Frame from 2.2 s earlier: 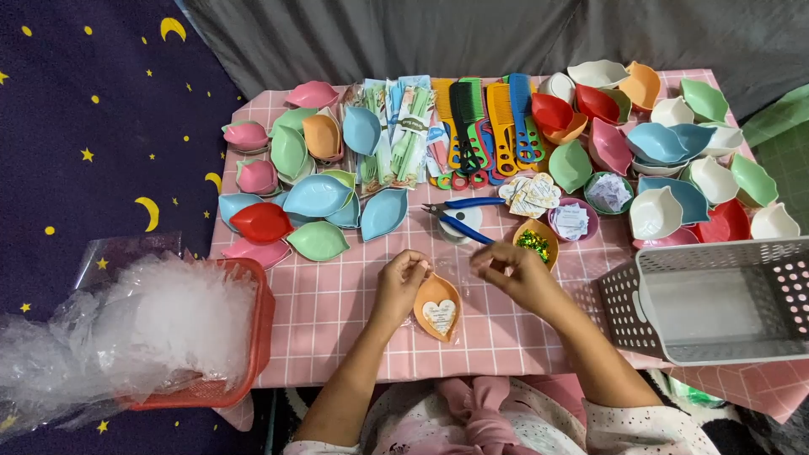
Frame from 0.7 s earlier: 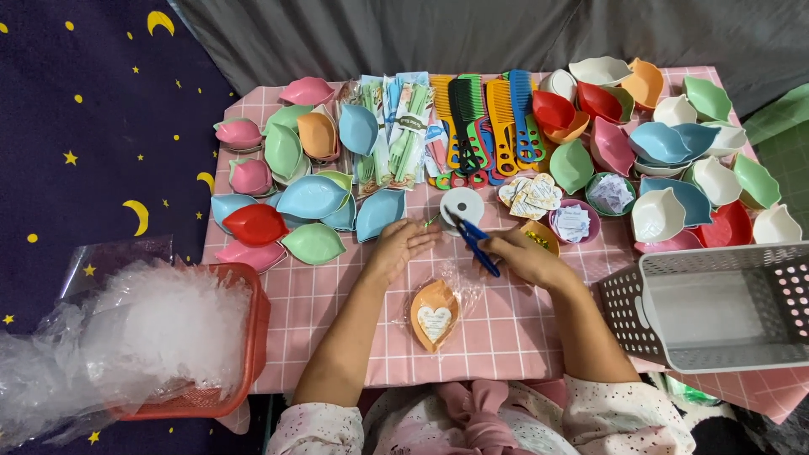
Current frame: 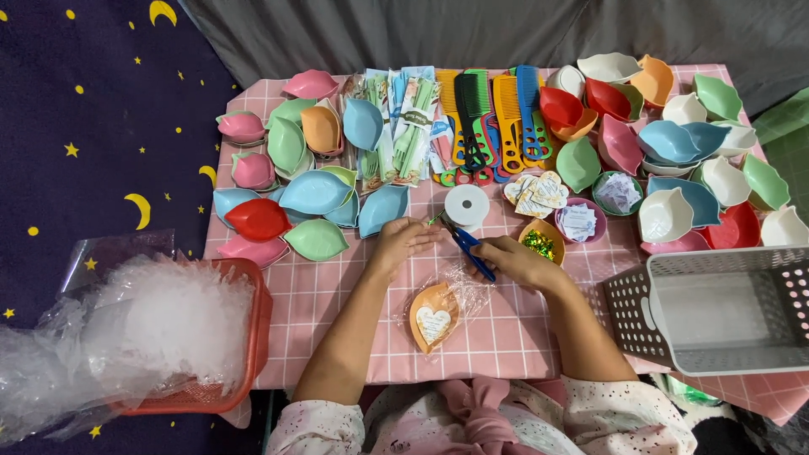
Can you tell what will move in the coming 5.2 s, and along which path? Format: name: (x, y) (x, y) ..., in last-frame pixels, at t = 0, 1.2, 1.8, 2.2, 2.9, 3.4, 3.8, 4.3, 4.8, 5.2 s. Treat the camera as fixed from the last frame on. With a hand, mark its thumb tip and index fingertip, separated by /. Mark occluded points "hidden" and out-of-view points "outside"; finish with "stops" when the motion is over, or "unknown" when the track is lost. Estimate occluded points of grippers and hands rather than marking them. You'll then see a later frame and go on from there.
blue-handled cutting pliers: (466, 244) (465, 241) (465, 239) (464, 239) (460, 234) (459, 236) (457, 236) (448, 233) (461, 262) (461, 262)
green foil twist tie: (430, 221) (431, 218) (432, 218) (437, 216) (438, 215) (435, 217) (426, 221) (415, 226) (452, 232) (458, 234)
left hand: (428, 224)/(430, 225) (426, 222)/(427, 224) (418, 212)/(428, 218) (432, 221)/(432, 218) (434, 221)/(432, 220) (429, 223)/(429, 223) (431, 230)/(431, 232) (423, 227)/(428, 222) (446, 237)/(443, 226) (455, 239)/(452, 228)
right hand: (468, 249)/(467, 267) (466, 251)/(468, 264) (467, 250)/(469, 262) (466, 251)/(468, 263) (464, 252)/(468, 261) (459, 251)/(467, 257) (457, 252)/(471, 243) (453, 257)/(475, 220) (462, 236)/(459, 224) (465, 240)/(463, 237)

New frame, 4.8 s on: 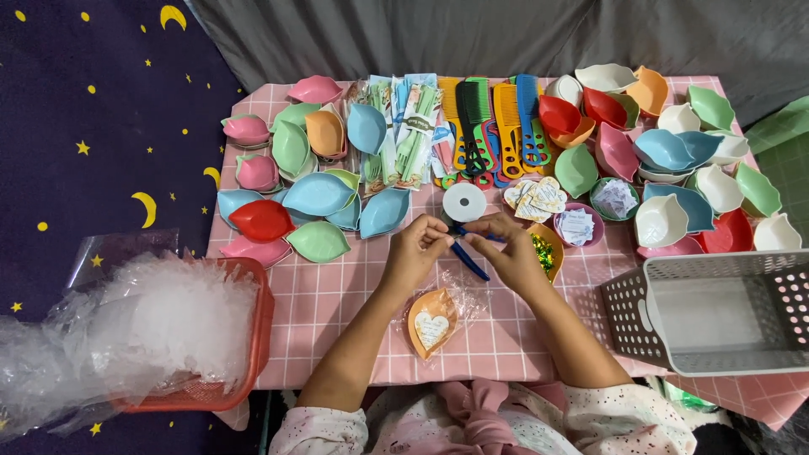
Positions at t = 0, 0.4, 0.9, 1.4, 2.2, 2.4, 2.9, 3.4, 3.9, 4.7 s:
orange leaf dish with heart tag in clear bag: (432, 321) (432, 321) (432, 324) (447, 252) (445, 259) (446, 266) (434, 283) (430, 277) (424, 278) (432, 273)
green foil twist tie: (455, 236) (461, 238) (473, 209) (467, 210) (469, 211) (469, 211) (469, 211) hidden hidden hidden
left hand: (449, 241)/(446, 230) (458, 244)/(455, 232) (453, 283)/(453, 279) (434, 216)/(435, 216) (440, 224)/(442, 222) (451, 229)/(454, 226) (452, 230)/(455, 225) (443, 235)/(441, 232) (446, 236)/(440, 229) (443, 232)/(446, 226)
right hand: (465, 240)/(462, 229) (468, 245)/(465, 241) (482, 212)/(483, 213) (485, 208)/(480, 204) (469, 231)/(461, 218) (464, 238)/(461, 231) (465, 242)/(459, 236) (457, 244)/(449, 215) (460, 240)/(451, 233) (464, 238)/(456, 234)

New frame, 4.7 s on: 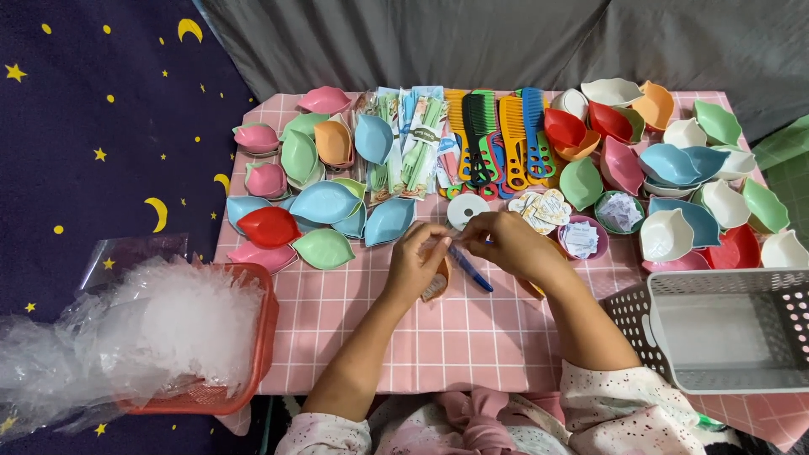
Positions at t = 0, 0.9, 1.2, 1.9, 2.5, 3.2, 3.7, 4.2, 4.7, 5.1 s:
orange leaf dish with heart tag in clear bag: (435, 281) (445, 284) (454, 278) (439, 289) (440, 293) (436, 287) (438, 281) (445, 277) (454, 274) (451, 268)
left hand: (446, 241)/(450, 234) (450, 252)/(451, 230) (450, 247)/(455, 240) (445, 238)/(453, 237) (451, 256)/(454, 256) (452, 246)/(451, 242) (442, 241)/(446, 233) (442, 242)/(444, 239) (452, 250)/(447, 239) (444, 245)/(443, 242)
right hand: (467, 247)/(460, 242) (459, 248)/(462, 243) (468, 243)/(465, 242) (461, 238)/(451, 243) (461, 252)/(453, 248) (464, 241)/(456, 243) (459, 250)/(454, 224) (449, 245)/(446, 246) (454, 248)/(445, 233) (457, 251)/(455, 246)

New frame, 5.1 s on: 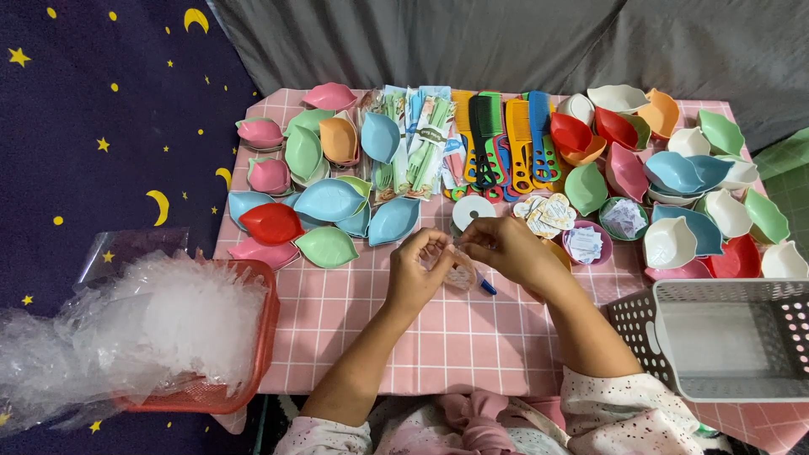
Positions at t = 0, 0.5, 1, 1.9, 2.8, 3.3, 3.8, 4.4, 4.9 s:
orange leaf dish with heart tag in clear bag: (458, 272) (464, 274) (467, 276) (468, 275) (466, 281) (462, 271) (440, 282) (436, 262) (436, 261)
left hand: (451, 248)/(450, 245) (453, 253)/(453, 242) (456, 258)/(453, 248) (452, 251)/(452, 245) (453, 254)/(452, 249) (452, 255)/(453, 249) (457, 256)/(465, 241) (429, 234)/(433, 237) (419, 227)/(426, 232)
right hand: (464, 255)/(462, 250) (459, 251)/(456, 252) (460, 255)/(454, 251) (462, 254)/(460, 254) (466, 254)/(455, 239) (456, 249)/(458, 235) (456, 247)/(456, 233) (485, 220)/(479, 220) (487, 225)/(484, 224)

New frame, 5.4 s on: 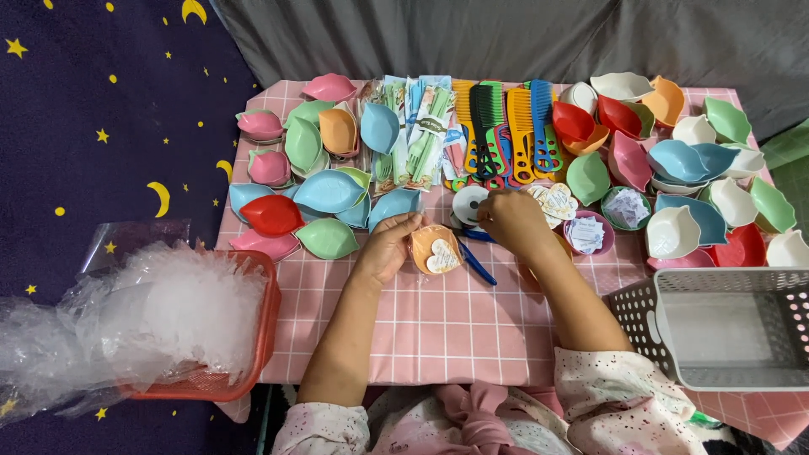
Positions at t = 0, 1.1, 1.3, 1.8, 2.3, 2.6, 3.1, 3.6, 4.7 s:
orange leaf dish with heart tag in clear bag: (435, 250) (445, 268) (444, 268) (446, 261) (447, 251) (446, 250) (435, 248) stops
green foil twist tie: (478, 216) hidden hidden hidden (442, 225) (442, 224) (428, 217) stops
left hand: (419, 215)/(427, 220) (435, 230)/(439, 230) (434, 232)/(438, 233) (443, 228)/(452, 222) (439, 224)/(440, 219) (435, 223)/(441, 217) (424, 218)/(421, 201) (425, 217)/(429, 207) (418, 213)/(419, 200)
right hand: (482, 223)/(486, 223) (441, 242)/(436, 239) (442, 242)/(435, 239) (447, 234)/(447, 223) (452, 227)/(450, 214) (446, 224)/(446, 211) (436, 221)/(431, 215) stops

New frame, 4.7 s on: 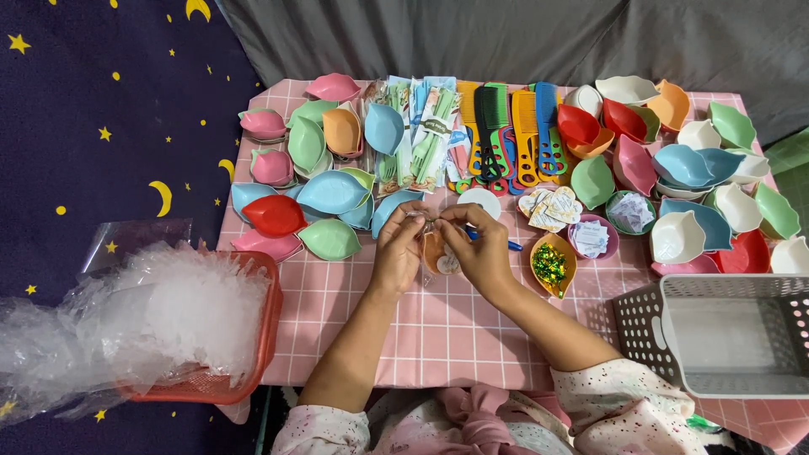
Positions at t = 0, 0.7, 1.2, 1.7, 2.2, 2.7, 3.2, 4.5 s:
left hand: (422, 216)/(424, 203) (420, 215)/(417, 207) (419, 214)/(411, 206) (431, 224)/(427, 207) (419, 215)/(426, 210) (431, 220)/(429, 212) (426, 223)/(422, 220) (429, 218)/(430, 210)

